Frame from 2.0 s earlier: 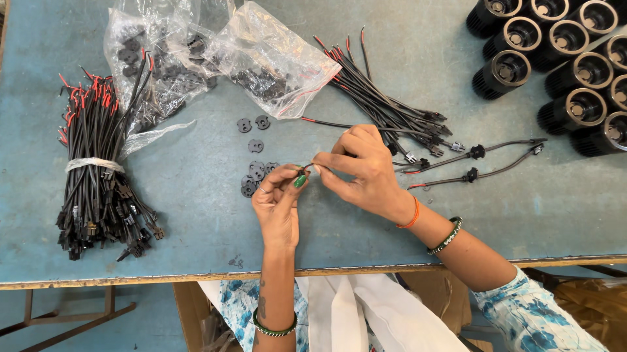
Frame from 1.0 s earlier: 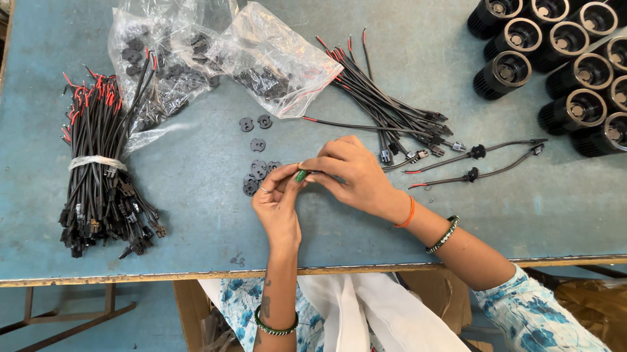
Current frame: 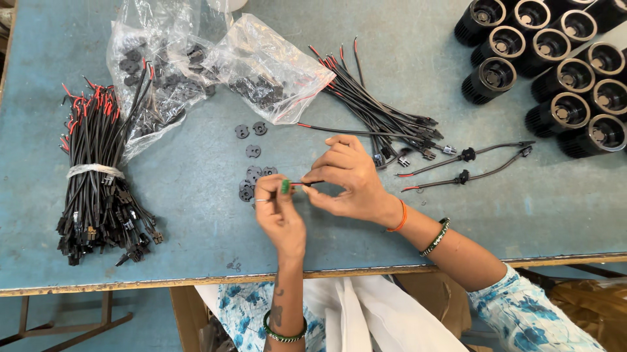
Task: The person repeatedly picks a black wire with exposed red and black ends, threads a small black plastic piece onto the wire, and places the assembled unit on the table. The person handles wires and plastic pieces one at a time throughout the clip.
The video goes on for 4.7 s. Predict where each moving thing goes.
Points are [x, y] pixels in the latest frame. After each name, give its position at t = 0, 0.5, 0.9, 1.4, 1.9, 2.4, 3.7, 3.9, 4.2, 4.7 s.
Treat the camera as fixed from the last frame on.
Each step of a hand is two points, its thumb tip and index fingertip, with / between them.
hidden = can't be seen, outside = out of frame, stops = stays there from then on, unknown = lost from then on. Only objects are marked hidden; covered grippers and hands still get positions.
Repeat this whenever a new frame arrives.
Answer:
black wire with connector: [315, 182] [302, 177] [319, 148] [469, 144] [484, 123] stops
black wire with connector: [361, 133] [361, 133] [361, 133] [361, 133] [353, 145] [359, 149] [358, 141] stops
small black grommet: [307, 183] [318, 176] [367, 163] [430, 146] [497, 128] stops
black plastic disc: hidden hidden hidden hidden hidden [247, 177] [292, 167] [291, 168] [295, 168] [295, 162]
left hand: [285, 181]/[287, 187] [212, 197]/[217, 200] [227, 195]/[229, 198] [235, 192]/[235, 196] [246, 194]/[243, 184] [280, 183]/[262, 170] [296, 170]/[288, 164] [294, 169]/[287, 163] [297, 174]/[287, 160] [303, 178]/[285, 155]
right hand: [307, 190]/[309, 180] [316, 181]/[316, 172] [340, 153]/[339, 146] [456, 139]/[456, 120] [311, 141]/[315, 137] [324, 152]/[312, 141] [304, 172]/[300, 165] [305, 171]/[302, 165] [306, 170]/[303, 165] [314, 170]/[302, 162]

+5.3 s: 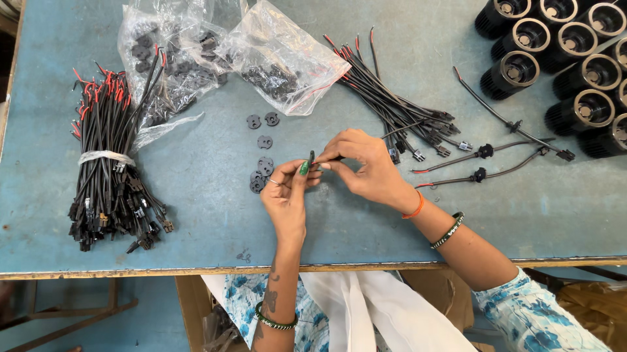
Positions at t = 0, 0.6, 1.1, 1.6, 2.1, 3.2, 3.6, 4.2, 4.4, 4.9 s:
black wire with connector: [377, 140] [374, 144] [362, 149] [363, 149] [363, 150] [343, 159] [357, 145] [370, 141] [371, 144] [370, 150]
black plastic disc: [311, 160] [311, 170] [309, 163] [317, 163] [317, 165] [332, 161] hidden hidden hidden hidden
left hand: [303, 168]/[306, 162] [302, 168]/[307, 172] [301, 168]/[300, 160] [313, 173]/[309, 159] [313, 175]/[309, 161] [286, 170]/[289, 164] [293, 171]/[296, 163] [295, 187]/[284, 175] [306, 184]/[293, 172] [293, 185]/[282, 171]
right hand: [329, 167]/[322, 160] [314, 182]/[310, 160] [327, 166]/[323, 158] [330, 168]/[327, 164] [331, 171]/[327, 166] [333, 171]/[328, 157] [335, 168]/[323, 159] [332, 153]/[328, 147] [340, 158]/[322, 148] [328, 162]/[326, 155]

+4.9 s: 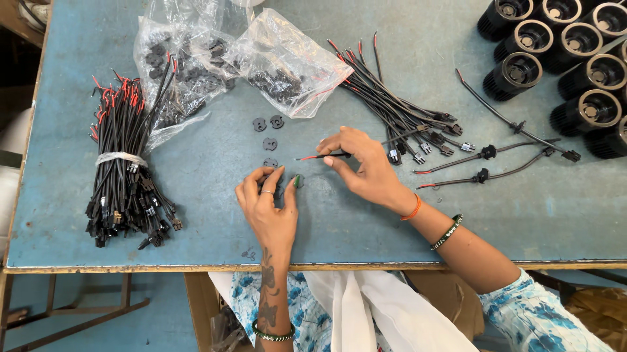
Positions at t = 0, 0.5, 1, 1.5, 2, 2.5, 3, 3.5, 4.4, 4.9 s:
black wire with connector: [367, 148] [370, 151] [379, 146] stops
small zip bag of grommets: [290, 66] [290, 66] [290, 66] [290, 66] [280, 67] [272, 63] [263, 60] [257, 56] [260, 56] [269, 58]
large clear bag of discs: [188, 66] [188, 66] [206, 44] [211, 45] [202, 50] stops
left hand: [294, 183]/[283, 169] [315, 111]/[319, 103] [266, 50]/[259, 42] [260, 57]/[246, 35] [305, 124]/[307, 103] [299, 103]/[298, 89] [296, 97]/[286, 73] [300, 87]/[285, 57] [300, 77]/[277, 67] [305, 73]/[293, 68]
right hand: [327, 160]/[325, 153] [324, 178]/[321, 172] [332, 171]/[330, 165] [336, 163]/[333, 156] [335, 164]/[332, 155] [335, 164]/[332, 157] [333, 163]/[330, 156] [332, 160]/[329, 153] [332, 163]/[330, 155] [333, 166]/[331, 158]

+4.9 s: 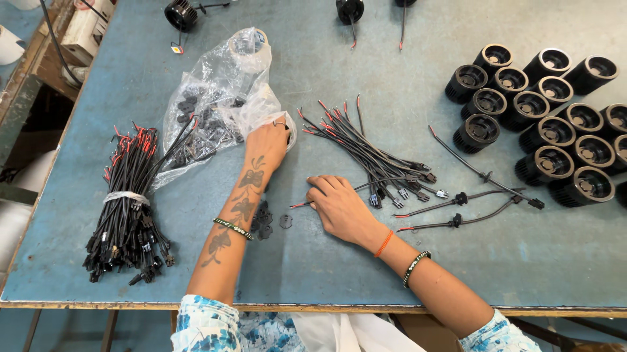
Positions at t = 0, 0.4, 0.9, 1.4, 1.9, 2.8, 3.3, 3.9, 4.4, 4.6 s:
black wire with connector: [356, 189] [356, 188] [355, 187] [355, 187] [354, 186] [354, 184] [348, 187] [346, 188] [335, 199] [328, 204]
small black grommet: hidden hidden hidden hidden [221, 217] [294, 218] [287, 218] [288, 219] [280, 222] [283, 226]
small zip bag of grommets: [263, 112] [266, 111] [262, 128] stops
handful of black grommets: hidden hidden hidden [244, 188] [231, 194] stops
left hand: [293, 125]/[283, 121] [294, 123]/[286, 121] [247, 162]/[239, 166] [234, 183]/[234, 177] [231, 215]/[231, 207] [293, 223]/[289, 214] [283, 224]/[281, 214] [282, 225]/[281, 215] [274, 230]/[274, 219] [275, 233]/[275, 224]
right hand: [314, 206]/[312, 198] [315, 205]/[312, 199] [314, 203]/[312, 195] [311, 204]/[307, 196] [313, 198]/[303, 191] [301, 206]/[299, 199] [294, 216]/[293, 209] [293, 216]/[292, 210] [295, 224]/[283, 218] [289, 231]/[275, 219]

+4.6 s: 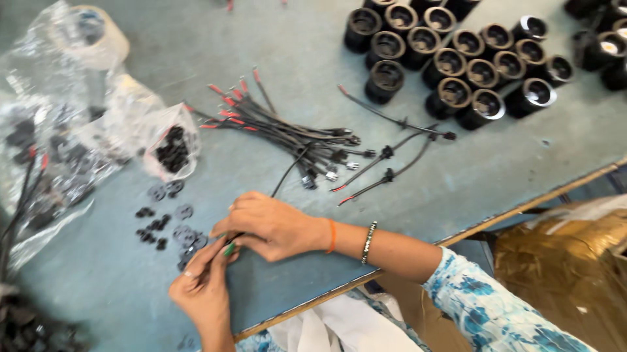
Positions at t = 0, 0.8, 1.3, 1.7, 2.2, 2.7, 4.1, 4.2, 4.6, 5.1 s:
black wire with connector: [272, 196] [259, 196] [218, 246] [369, 152] [403, 140] stops
black wire with connector: hidden hidden hidden hidden [286, 129] [288, 98] [284, 186] [283, 186] [289, 190] [288, 189]
small black grommet: [230, 240] [222, 249] hidden hidden hidden hidden [408, 134] stops
black plastic disc: [218, 242] [218, 242] [218, 242] [218, 242] [218, 242] [218, 242] hidden hidden [218, 228] [225, 223]
left hand: [224, 249]/[220, 238] [178, 264]/[181, 272] [165, 276]/[165, 282] [172, 289]/[176, 291] [175, 274]/[178, 275] [178, 272]/[180, 270] [229, 230]/[215, 222] [222, 232]/[216, 225] [207, 230]/[214, 222] [224, 230]/[218, 218]
right hand: [240, 244]/[218, 238] [226, 258]/[220, 249] [229, 253]/[224, 243] [380, 157]/[375, 147] [262, 132]/[264, 125] [277, 102]/[256, 93] [242, 216]/[229, 212] [242, 219]/[230, 214] [242, 226]/[233, 219] [241, 221]/[235, 214]

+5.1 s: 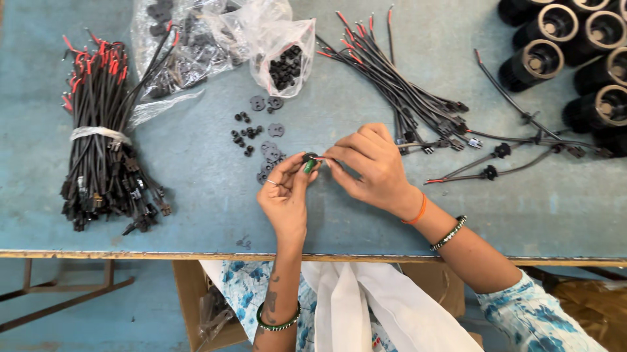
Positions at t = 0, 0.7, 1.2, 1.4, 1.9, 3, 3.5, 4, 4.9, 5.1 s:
black wire with connector: [387, 150] [392, 156] [386, 150] [383, 147] [376, 151] [365, 152] [360, 158] [367, 167] [363, 154] [373, 147]
black plastic disc: [310, 160] [318, 161] [319, 158] [322, 159] [307, 164] [316, 169] [328, 167] [317, 170] [311, 164] hidden
left hand: [304, 167]/[302, 154] [314, 170]/[310, 162] [310, 158]/[314, 153] [313, 160]/[312, 150] [300, 172]/[301, 165] [314, 178]/[307, 163] [320, 179]/[319, 166] [309, 173]/[315, 162] [300, 163]/[305, 153] [274, 166]/[274, 155]
right hand: [329, 164]/[328, 155] [330, 165]/[327, 156] [335, 160]/[324, 155] [331, 158]/[328, 152] [324, 169]/[323, 160] [331, 170]/[319, 153] [332, 171]/[335, 152] [323, 181]/[320, 163] [328, 171]/[319, 157] [345, 151]/[333, 145]

